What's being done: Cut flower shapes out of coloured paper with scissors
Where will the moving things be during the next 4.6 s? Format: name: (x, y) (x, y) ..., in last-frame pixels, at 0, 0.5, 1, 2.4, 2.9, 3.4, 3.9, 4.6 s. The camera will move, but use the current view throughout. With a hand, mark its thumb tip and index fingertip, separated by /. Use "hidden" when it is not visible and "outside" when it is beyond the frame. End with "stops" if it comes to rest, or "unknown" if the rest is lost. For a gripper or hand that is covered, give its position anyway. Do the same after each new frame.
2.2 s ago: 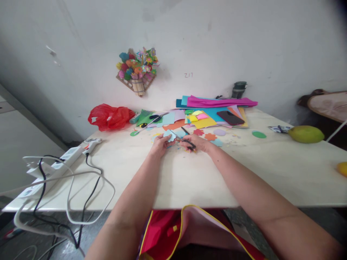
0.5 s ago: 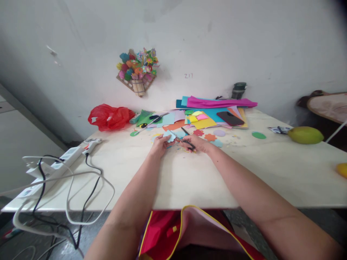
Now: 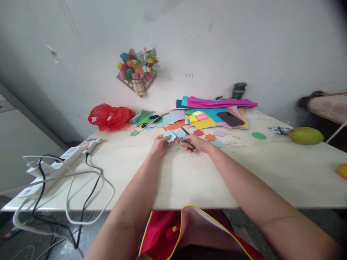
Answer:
black-handled scissors: (184, 142) (184, 141) (184, 141) (184, 140) (184, 140) (184, 141) (185, 137) (186, 132)
light blue paper flower: (170, 136) (171, 136) (171, 137) (174, 138) (174, 137) (174, 137) (174, 137) (178, 139)
left hand: (171, 136)/(172, 134) (173, 137)/(173, 136) (173, 136)/(170, 137) (174, 138)/(171, 140) (174, 138)/(171, 140) (173, 136)/(170, 138) (175, 137)/(171, 138) (180, 142)/(178, 142)
right hand: (178, 145)/(182, 146) (179, 146)/(183, 145) (179, 146)/(183, 145) (180, 144)/(181, 144) (178, 144)/(181, 145) (179, 145)/(182, 146) (182, 142)/(184, 143) (183, 140)/(182, 133)

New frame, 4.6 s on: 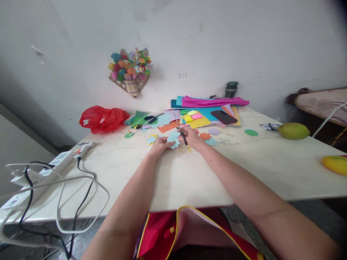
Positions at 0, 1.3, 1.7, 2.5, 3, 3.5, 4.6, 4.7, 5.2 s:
black-handled scissors: (181, 132) (176, 137) (177, 135) (175, 139) (174, 139) (174, 140) (172, 140) stops
light blue paper flower: (173, 139) (163, 135) stops
left hand: (175, 143)/(174, 143) (165, 134)/(164, 134) stops
right hand: (178, 140)/(177, 133) (169, 139)/(171, 139) (173, 141)/(172, 137) (173, 141)/(172, 142) (171, 141)/(172, 143) (170, 143)/(172, 144) (169, 141)/(171, 144) stops

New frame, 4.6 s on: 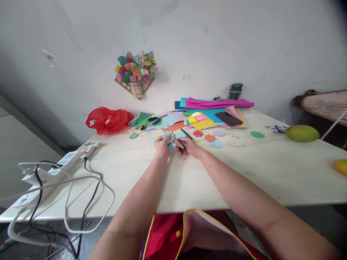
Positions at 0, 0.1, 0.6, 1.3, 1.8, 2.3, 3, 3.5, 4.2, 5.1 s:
black-handled scissors: (177, 142) (177, 142) (177, 142) (176, 142) (178, 139) (187, 132) (183, 134) (179, 140) stops
light blue paper flower: (168, 136) (168, 137) (167, 137) (168, 137) (167, 135) (176, 136) (174, 135) (166, 132) stops
left hand: (171, 134)/(169, 136) (171, 134)/(169, 136) (171, 134)/(168, 136) (171, 134)/(169, 136) (171, 135)/(168, 136) (178, 140)/(175, 138) (174, 136)/(171, 135) (168, 133)/(165, 134) stops
right hand: (174, 142)/(176, 145) (174, 142)/(176, 146) (172, 142)/(174, 145) (171, 143)/(174, 145) (173, 142)/(176, 142) (179, 136)/(183, 133) (177, 142)/(179, 136) (175, 140)/(177, 144) stops

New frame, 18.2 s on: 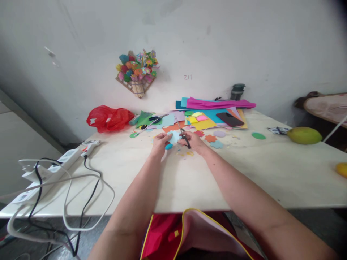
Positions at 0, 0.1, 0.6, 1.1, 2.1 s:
left hand: (173, 134)/(168, 138) (174, 136)/(169, 138) (178, 139)/(173, 141) (176, 136)/(174, 138) (178, 139)/(177, 139)

